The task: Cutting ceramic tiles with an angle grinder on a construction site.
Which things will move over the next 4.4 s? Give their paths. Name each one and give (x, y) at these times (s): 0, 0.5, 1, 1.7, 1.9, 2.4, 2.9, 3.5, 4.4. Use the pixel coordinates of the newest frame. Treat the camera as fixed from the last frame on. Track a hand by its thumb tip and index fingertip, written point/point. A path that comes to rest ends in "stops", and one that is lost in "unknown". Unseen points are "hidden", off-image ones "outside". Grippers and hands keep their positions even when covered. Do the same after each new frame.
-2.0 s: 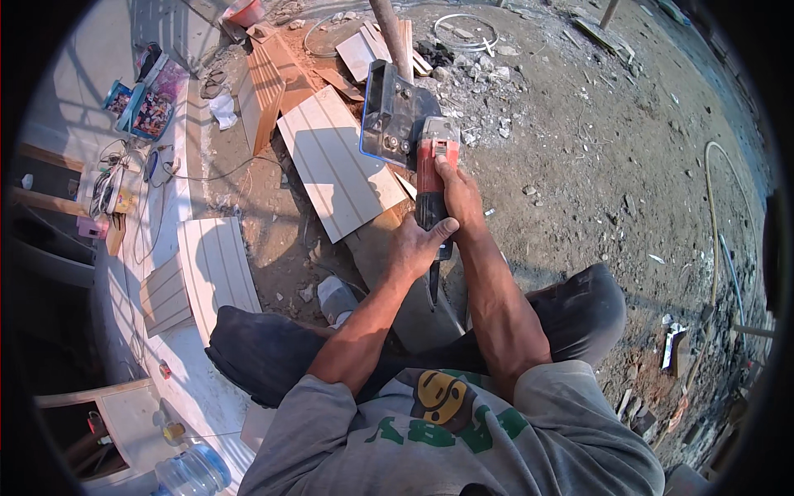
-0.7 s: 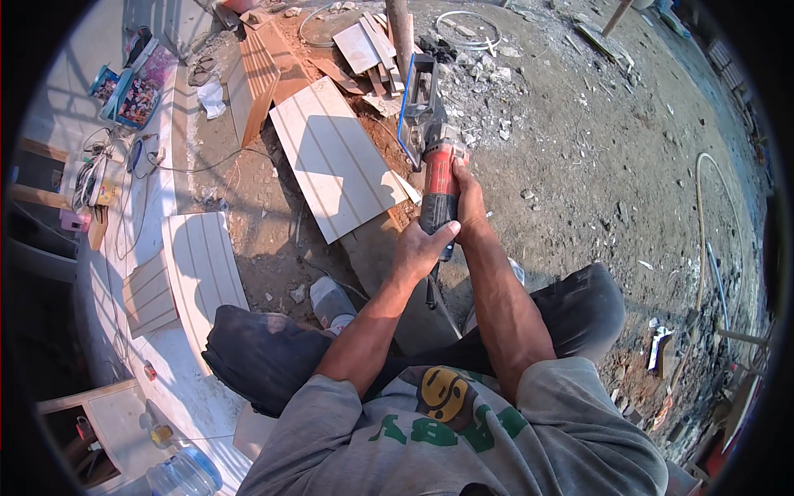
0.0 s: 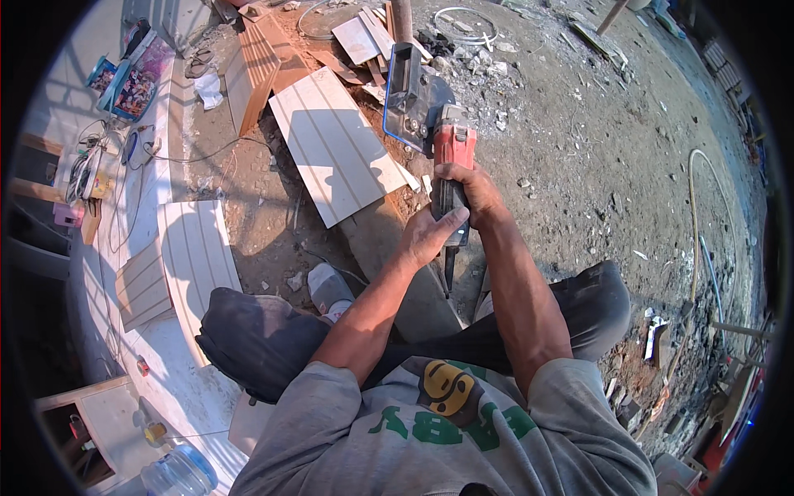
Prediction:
red angle grinder with black guide plate: (449, 139) (429, 145) (435, 195) (423, 213) (423, 215) (422, 223) (422, 226) (421, 228) (410, 229)
left hand: (460, 208)/(457, 211) (432, 312)/(408, 322) (348, 183)/(345, 203) (329, 172)/(303, 194) (307, 174)/(308, 193) (304, 185)/(301, 200) (307, 187)/(302, 198) (308, 184)/(305, 194) (304, 181)/(301, 199)
right hand: (442, 167)/(441, 164) (432, 186)/(451, 164) (443, 236)/(462, 213) (437, 249)/(452, 228) (438, 251)/(452, 231) (440, 259)/(452, 240) (444, 256)/(454, 241) (440, 260)/(451, 242) (422, 266)/(439, 250)

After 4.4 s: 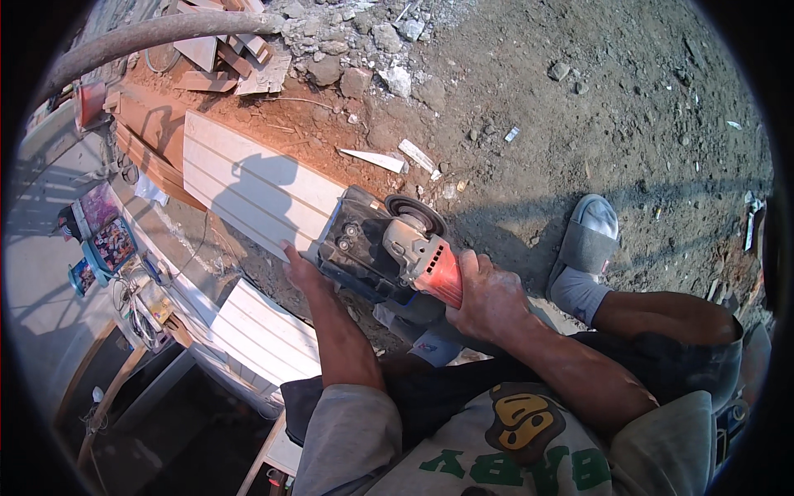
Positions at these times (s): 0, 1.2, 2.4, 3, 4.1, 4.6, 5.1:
red angle grinder with black guide plate: (418, 259) (413, 253) (395, 248) (406, 235) (408, 239) (413, 240) (411, 244)
left hand: (279, 243)/(296, 245) (281, 241)/(295, 246) (276, 238)/(303, 235) (279, 226)/(298, 233) (280, 232)/(291, 248) stops
right hand: (455, 306)/(468, 267) (452, 303)/(464, 263) (440, 298)/(448, 263) (439, 289)/(450, 246) (444, 290)/(458, 247) (448, 287)/(459, 246) (448, 295)/(461, 256)

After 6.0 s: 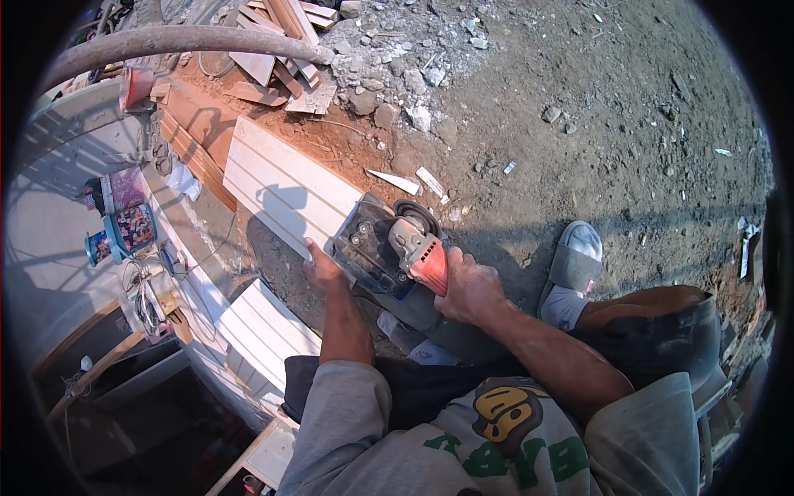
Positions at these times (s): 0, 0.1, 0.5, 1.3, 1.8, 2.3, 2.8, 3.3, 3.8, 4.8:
red angle grinder with black guide plate: (417, 252) (414, 252) (414, 252) (414, 255) (414, 256) (416, 256) (412, 254) (416, 250) (411, 247) (402, 241)
right hand: (441, 301)/(455, 266) (441, 301)/(456, 266) (442, 299)/(455, 266) (443, 303)/(457, 268) (446, 303)/(458, 270) (445, 302)/(457, 267) (442, 300)/(454, 265) (443, 295)/(454, 261) (442, 291)/(451, 257) (436, 286)/(445, 254)

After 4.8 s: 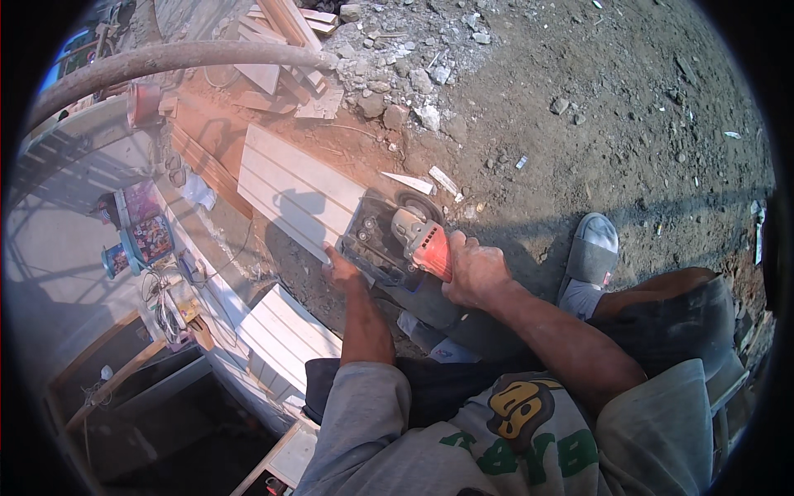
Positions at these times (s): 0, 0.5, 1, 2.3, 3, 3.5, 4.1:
red angle grinder with black guide plate: (419, 239) (420, 235) (409, 237) (403, 235) stops
left hand: (323, 245)/(330, 265) (325, 244)/(332, 266) (337, 253)/(324, 253) (322, 250)/(333, 261) (326, 250)/(330, 266) (329, 253)/(328, 269) (326, 257)/(329, 268)
right hand: (454, 283)/(462, 250) (451, 280)/(459, 247) (447, 279)/(454, 247) (440, 276)/(448, 245) stops

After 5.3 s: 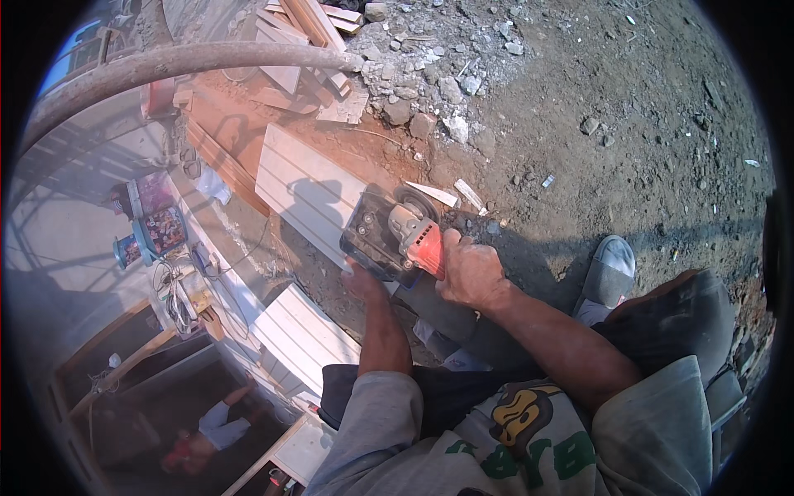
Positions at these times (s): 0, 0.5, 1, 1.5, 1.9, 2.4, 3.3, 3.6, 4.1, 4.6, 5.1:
red angle grinder with black guide plate: (416, 236) (420, 232) (419, 233) (415, 231) (419, 232) (426, 239) (524, 175) (480, 206) (425, 206) (397, 224) (349, 257)
left hand: (348, 257)/(352, 266) (351, 256)/(355, 266) (351, 257)/(353, 268) (351, 256)/(353, 268) (352, 253)/(352, 272) (350, 253)/(350, 271) (361, 241)/(358, 255) (361, 241)/(359, 252) (368, 239)/(362, 252) (345, 276)/(371, 277) (478, 354)/(463, 298)
right hand: (447, 279)/(459, 247) (448, 278)/(459, 245) (448, 276)/(458, 245) (445, 276)/(456, 244) (447, 278)/(458, 244) (456, 285)/(466, 249) (541, 242)/(570, 201) (505, 262)/(526, 213) (462, 256)/(475, 207) (437, 278)/(453, 221) (381, 295)/(395, 236)

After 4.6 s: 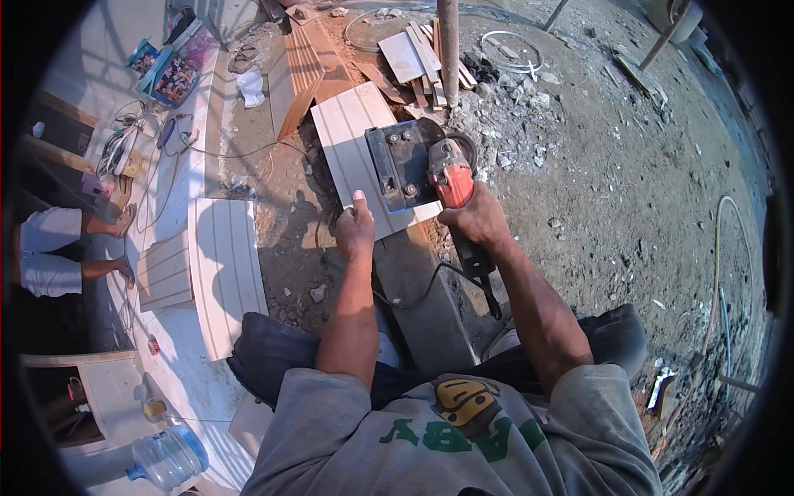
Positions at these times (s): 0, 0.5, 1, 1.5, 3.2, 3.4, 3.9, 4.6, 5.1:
red angle grinder with black guide plate: (447, 174) (431, 155) (387, 143) (397, 119) (370, 79) stops
left hand: (362, 192)/(363, 217) (477, 264)/(454, 247) (447, 235)/(433, 201) (435, 200)/(422, 173) (361, 171)/(315, 170) (358, 173)/(315, 171) (333, 192)/(306, 182) (339, 171)/(313, 175) (335, 165)/(325, 173)
right hand: (449, 220)/(472, 199) (417, 199)/(445, 176) (386, 186)/(417, 159) (397, 170)/(408, 150) (368, 107)/(384, 100) (367, 108)/(382, 102) (366, 103)/(378, 98) stops

